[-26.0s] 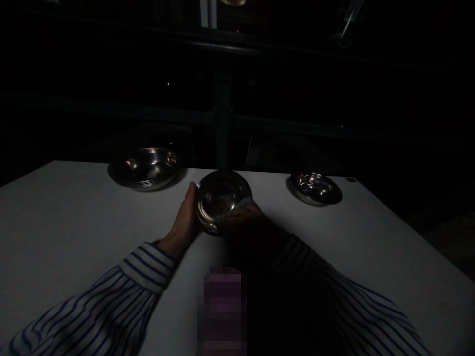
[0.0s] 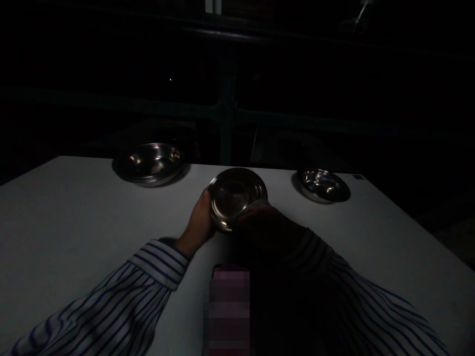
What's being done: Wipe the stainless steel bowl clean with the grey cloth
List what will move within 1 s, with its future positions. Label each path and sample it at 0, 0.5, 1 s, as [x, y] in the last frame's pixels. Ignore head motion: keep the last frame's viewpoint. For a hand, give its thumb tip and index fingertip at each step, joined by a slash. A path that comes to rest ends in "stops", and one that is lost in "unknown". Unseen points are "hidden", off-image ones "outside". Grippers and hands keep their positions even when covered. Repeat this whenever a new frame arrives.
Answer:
grey cloth: [249, 210] [240, 211] [224, 226]
right hand: [238, 229]/[235, 229] [236, 233]/[226, 228] [231, 232]/[223, 230]

